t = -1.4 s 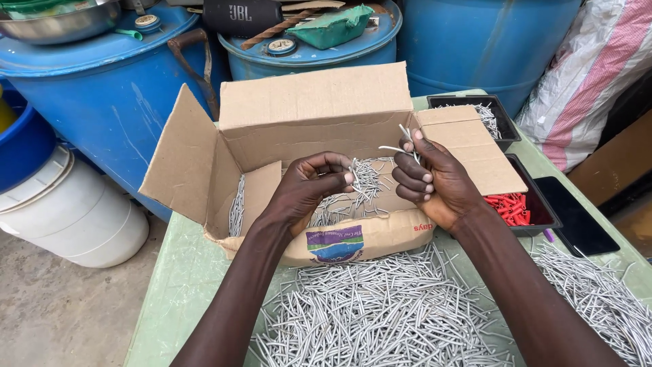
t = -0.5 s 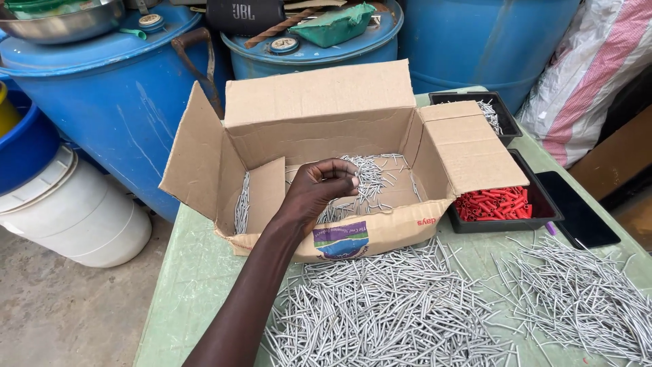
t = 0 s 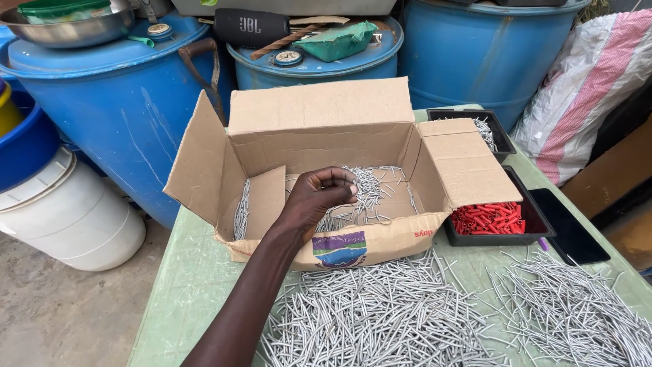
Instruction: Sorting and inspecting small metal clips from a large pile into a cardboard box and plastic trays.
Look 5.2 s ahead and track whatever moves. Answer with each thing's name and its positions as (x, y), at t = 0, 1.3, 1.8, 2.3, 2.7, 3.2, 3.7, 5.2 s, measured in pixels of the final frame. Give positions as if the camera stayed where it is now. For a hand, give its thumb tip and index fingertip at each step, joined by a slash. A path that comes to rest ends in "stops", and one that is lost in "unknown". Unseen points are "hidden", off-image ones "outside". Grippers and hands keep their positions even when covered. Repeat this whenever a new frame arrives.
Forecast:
few short gray metal clips: (354, 187) (336, 167) (360, 184) (365, 183) (368, 279) hidden hidden hidden
left hand: (357, 193)/(356, 179) (339, 175)/(335, 165) (357, 190)/(360, 176) (321, 162)/(336, 152) (320, 174)/(330, 159) (348, 206)/(347, 209) (345, 201)/(348, 204) (273, 168)/(312, 153)

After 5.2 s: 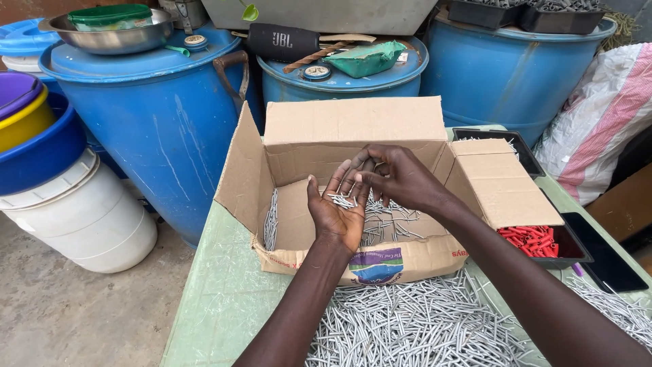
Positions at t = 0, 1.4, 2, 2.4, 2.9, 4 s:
small bunch of gray metal clips: hidden hidden (377, 172) (348, 163) hidden hidden
left hand: (310, 177)/(349, 164) (320, 179)/(347, 185) (326, 181)/(348, 182) (321, 185)/(346, 182) (326, 185)/(338, 181) (321, 186)/(341, 182)
right hand: (361, 181)/(353, 168) (390, 198)/(388, 190) (386, 177)/(378, 177) (356, 174)/(348, 175) (377, 203)/(373, 197) (376, 193)/(371, 192)

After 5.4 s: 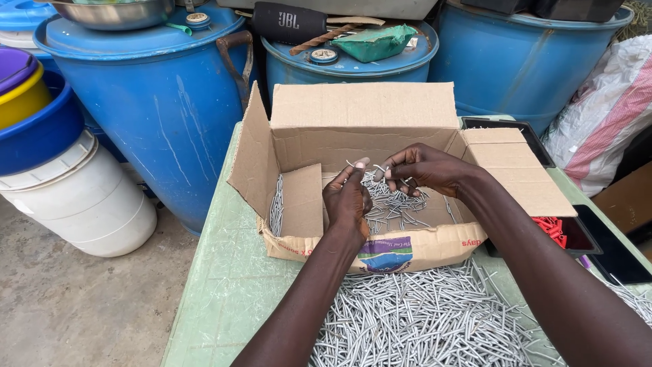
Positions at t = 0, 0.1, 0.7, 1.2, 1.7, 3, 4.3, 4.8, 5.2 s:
handful of short gray metal clips: (349, 187) (350, 186) (353, 196) (350, 193) (349, 196) (356, 186) (354, 184) (355, 183) (364, 186)
small bunch of bent gray clips: (384, 171) (386, 166) (388, 154) (344, 174) hidden hidden hidden hidden hidden
left hand: (365, 170)/(368, 162) (364, 171)/(365, 161) (344, 167)/(366, 164) (326, 175)/(351, 170) (337, 173)/(349, 190) (388, 166)/(391, 158) (385, 165)/(384, 162) (388, 169)/(386, 161) (400, 171)/(398, 162)
right hand: (384, 179)/(381, 183) (386, 173)/(381, 177) (389, 161)/(384, 164) (354, 167)/(340, 164) (380, 212)/(382, 211) (392, 167)/(383, 176) (395, 164)/(393, 159) (397, 162)/(390, 157) (404, 158)/(399, 157)

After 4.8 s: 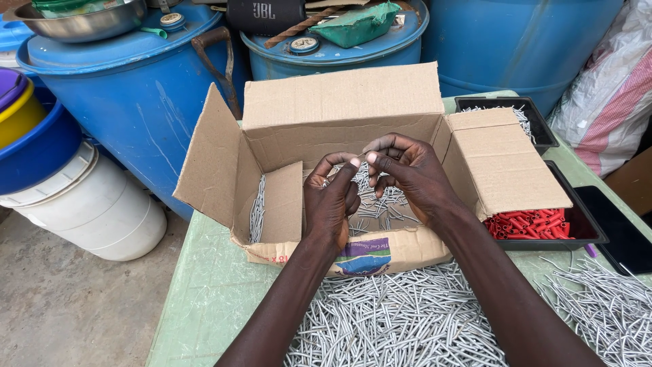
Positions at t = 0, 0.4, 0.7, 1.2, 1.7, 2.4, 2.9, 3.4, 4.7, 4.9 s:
handful of short gray metal clips: (327, 182) (335, 185) (335, 187) (346, 191) (377, 210) (375, 207) (319, 193) (315, 195) (323, 188) (328, 189)
left hand: (361, 165)/(358, 157) (372, 167)/(370, 156) (366, 166)/(375, 162) (378, 174)/(394, 166) (414, 199)/(420, 179) (413, 198)/(421, 179) (339, 168)/(355, 163) (332, 175)/(341, 168) (347, 176)/(351, 169) (354, 178)/(357, 169)
right hand: (367, 158)/(362, 152) (375, 153)/(371, 152) (479, 123)/(478, 121) (484, 140)/(479, 139) (532, 111)/(530, 111) (523, 92)/(515, 88) (438, 179)/(434, 182) (397, 175)/(388, 167) (377, 174)/(370, 166) (371, 176)/(361, 169)

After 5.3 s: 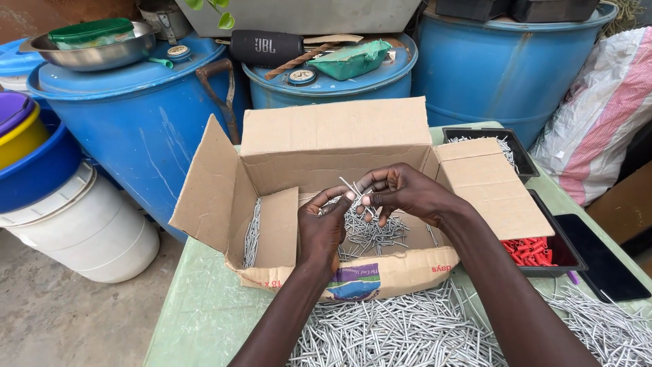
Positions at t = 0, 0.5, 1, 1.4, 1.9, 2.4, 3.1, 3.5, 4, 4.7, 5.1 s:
handful of short gray metal clips: (321, 211) (328, 211) (333, 214) (328, 211) (321, 211) (327, 211) (322, 182) (356, 194) (351, 186) (357, 179) (355, 179)
handful of gray metal clips: (359, 196) (367, 186) (369, 178) (371, 176) (372, 177) (376, 168) (378, 204) (395, 179) (393, 179) (412, 160) (404, 170)
left hand: (353, 198)/(351, 188) (356, 193)/(359, 193) (369, 201)/(373, 203) (359, 197)/(363, 196) (351, 195)/(356, 191) (354, 193)/(364, 196) (343, 181)/(343, 184) (365, 201)/(371, 201) (367, 194)/(369, 191) (387, 180)/(386, 172) (377, 215)/(386, 213)
right hand: (361, 204)/(350, 195) (366, 196)/(357, 187) (365, 186)/(356, 180) (371, 178)/(361, 175) (366, 180)/(363, 183) (371, 166)/(364, 173) (373, 215)/(372, 211) (389, 187)/(388, 192) (388, 177)/(387, 180) (413, 139)/(404, 152) (396, 155)/(389, 161)

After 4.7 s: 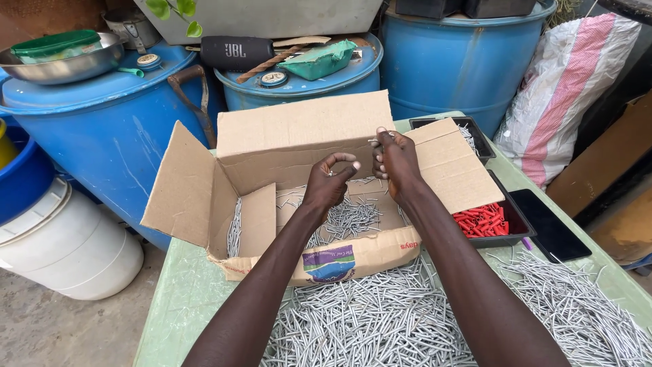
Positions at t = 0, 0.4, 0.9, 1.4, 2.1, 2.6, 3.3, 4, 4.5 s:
handful of short gray metal clips: (331, 172) (329, 173) (326, 173) (302, 174) (316, 181) (314, 178) (302, 169) (307, 168) (308, 168)
handful of gray metal clips: (379, 151) (373, 161) (373, 157) (381, 160) (367, 159) (361, 165) (367, 172) (360, 172) (367, 168)
left hand: (359, 171)/(357, 164) (353, 205)/(361, 203) (349, 176)/(353, 172) (314, 177)/(316, 174) (336, 184)/(342, 184) (341, 182)/(343, 181) (336, 165)/(342, 160) (340, 161)/(339, 145) (320, 195)/(326, 186)
right hand: (378, 132)/(371, 144) (364, 147)/(358, 153) (359, 159)/(358, 167) (375, 140)/(369, 146) (356, 165)/(354, 172) (345, 169)/(342, 170) (355, 153)/(351, 166) (349, 145)/(351, 164) (358, 149)/(347, 154)

